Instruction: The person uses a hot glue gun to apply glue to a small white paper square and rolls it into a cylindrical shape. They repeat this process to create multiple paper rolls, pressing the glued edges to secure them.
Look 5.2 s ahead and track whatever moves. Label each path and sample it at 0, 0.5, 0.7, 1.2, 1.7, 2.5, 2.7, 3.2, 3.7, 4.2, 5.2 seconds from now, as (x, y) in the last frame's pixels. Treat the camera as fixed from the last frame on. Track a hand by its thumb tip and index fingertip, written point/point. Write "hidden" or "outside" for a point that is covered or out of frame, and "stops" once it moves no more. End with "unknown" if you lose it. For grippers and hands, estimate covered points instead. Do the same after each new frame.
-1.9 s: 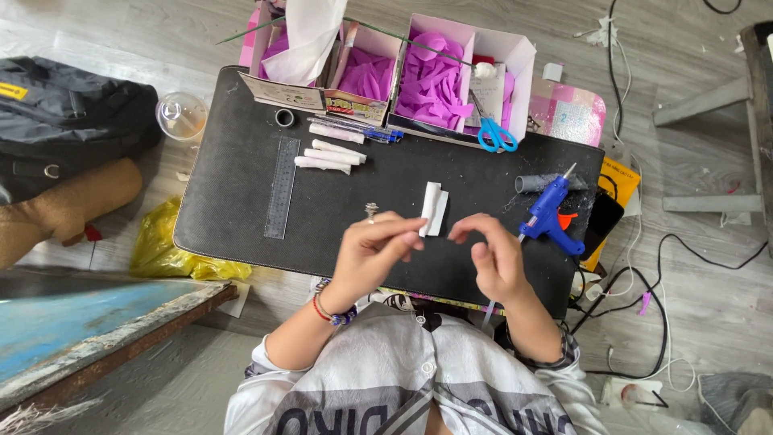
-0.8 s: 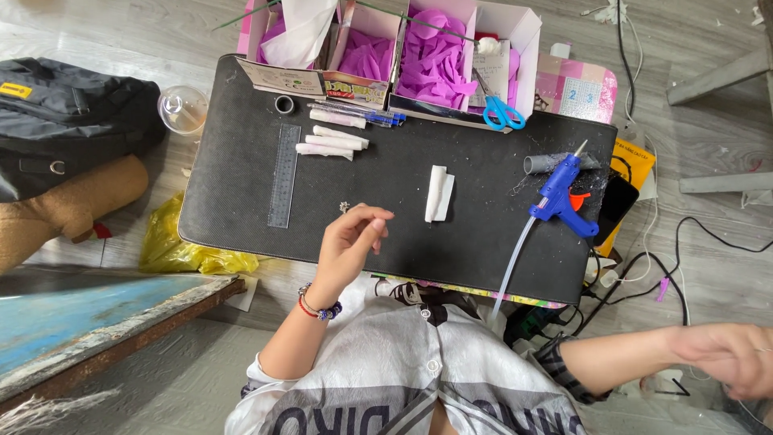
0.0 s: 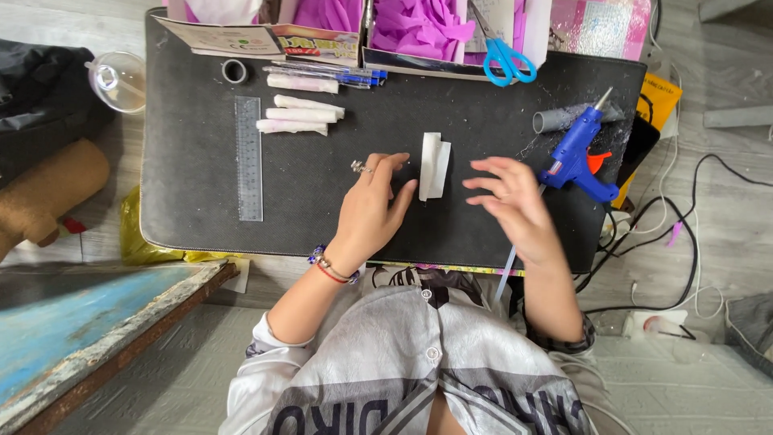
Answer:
white paper roll: (434, 167) (447, 159) (449, 136) (449, 136) (449, 144) (448, 157) stops
blue hot glue gun: (576, 153) (576, 153) (592, 142) (622, 152) (697, 173) (519, 169) (518, 169) (514, 168) (509, 186) (505, 201) (493, 219)
gray plastic tube: (572, 117) (572, 117) (572, 117) (595, 116) (579, 116) stops
left hand: (411, 184)/(405, 160) (446, 171)/(425, 154) (505, 157)/(496, 150) (545, 132)/(550, 110) (512, 143)/(535, 124) (438, 182)/(440, 140) (438, 183)/(442, 141) (427, 195)/(441, 146) stops
right hand: (488, 204)/(493, 161) (619, 202)/(620, 178) (587, 189)/(615, 147) (594, 182)/(624, 152) (700, 196)/(648, 193) (515, 180)/(500, 192) (514, 181)/(501, 194) (509, 179)/(502, 199) (504, 196)/(502, 212) (497, 211)/(497, 226) (486, 229)/(497, 241)

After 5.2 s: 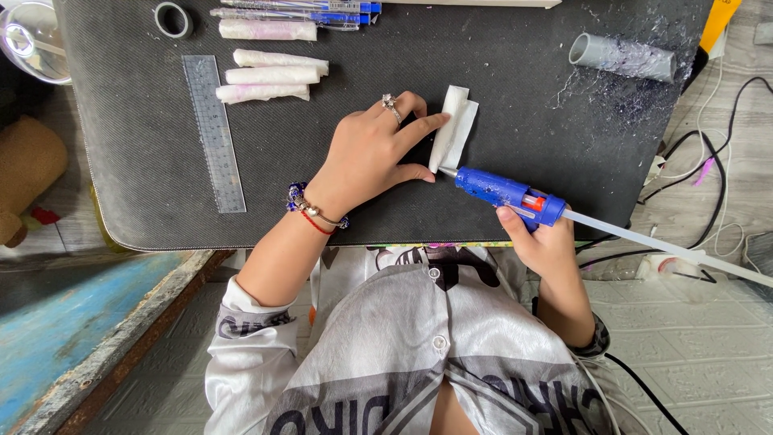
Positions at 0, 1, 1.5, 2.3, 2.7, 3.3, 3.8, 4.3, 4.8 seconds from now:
white paper roll: (453, 129) (457, 127) (451, 128) (447, 112) (448, 116) (446, 118) (449, 117) (458, 117) (465, 117)
blue hot glue gun: (510, 196) (628, 87) stops
left hand: (430, 180)/(442, 117) (443, 172)/(444, 118) (437, 154)/(439, 120) (413, 112)/(422, 99) (416, 110)/(420, 103) (416, 114)/(418, 108) (417, 115)/(419, 109) (448, 110)/(438, 119) (453, 113)/(447, 113)
right hand: (501, 207)/(513, 218) (649, 147)/(688, 100) (467, 91)/(442, 93) (465, 88)/(467, 96) (460, 96)/(468, 101) (459, 101)/(467, 111) (472, 106)/(466, 115) (475, 111)/(472, 109) (484, 102)/(482, 105)

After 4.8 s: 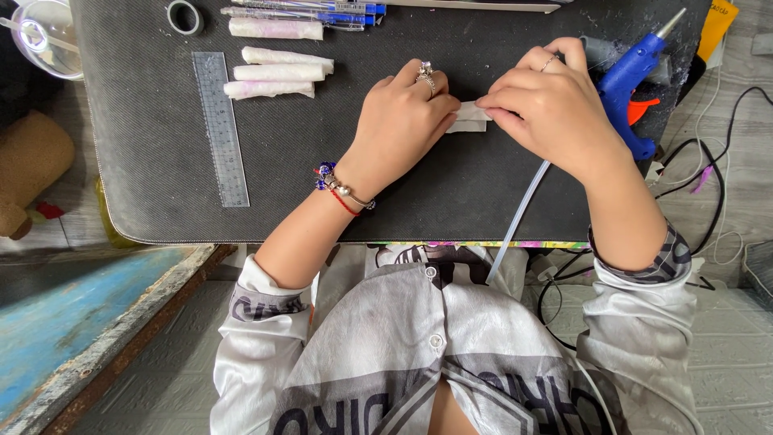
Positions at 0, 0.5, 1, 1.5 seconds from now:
left hand: (454, 111)/(447, 112) (465, 109)/(457, 110) stops
right hand: (484, 102)/(482, 104) (483, 115)/(484, 109) (486, 102)/(490, 115) (485, 103)/(495, 115)

